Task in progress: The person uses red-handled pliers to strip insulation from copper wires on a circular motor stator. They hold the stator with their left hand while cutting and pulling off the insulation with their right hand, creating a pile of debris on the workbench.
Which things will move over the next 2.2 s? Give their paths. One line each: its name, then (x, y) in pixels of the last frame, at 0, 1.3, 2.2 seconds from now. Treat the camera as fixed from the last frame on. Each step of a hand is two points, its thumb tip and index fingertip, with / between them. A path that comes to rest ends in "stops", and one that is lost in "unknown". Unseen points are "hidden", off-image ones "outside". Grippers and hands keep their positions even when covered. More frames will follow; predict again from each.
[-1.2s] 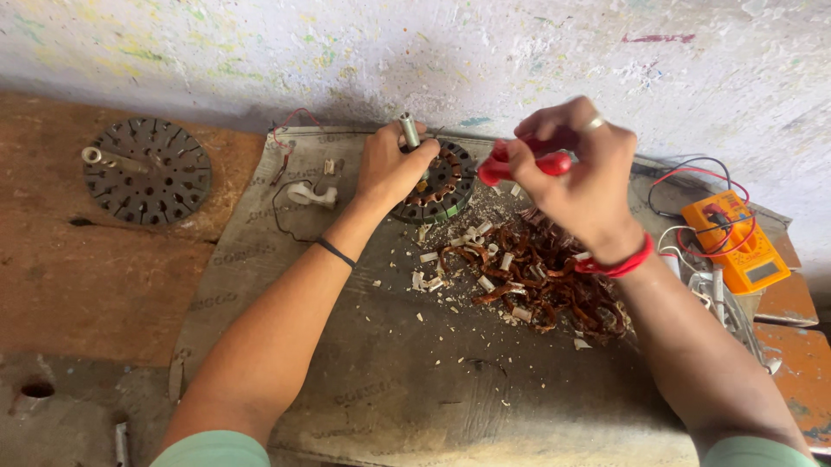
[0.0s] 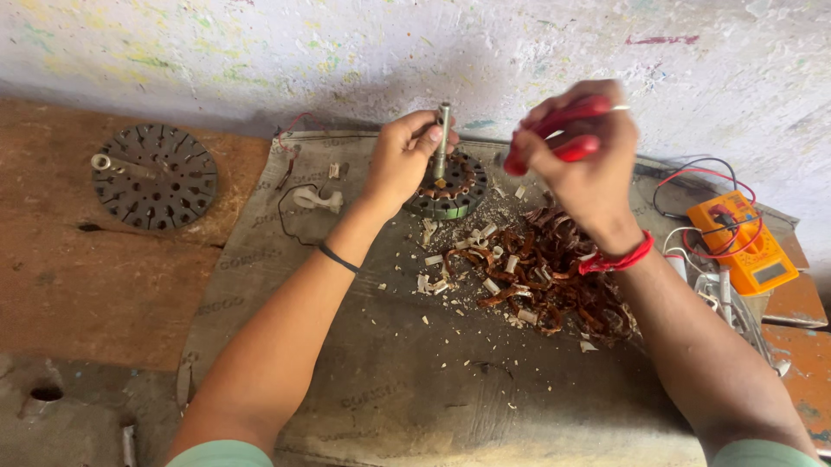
red-handled pliers: (552, 135) (530, 141) (519, 144)
right hand: (527, 134)/(565, 101) (505, 140)/(541, 112) (498, 149)/(531, 116)

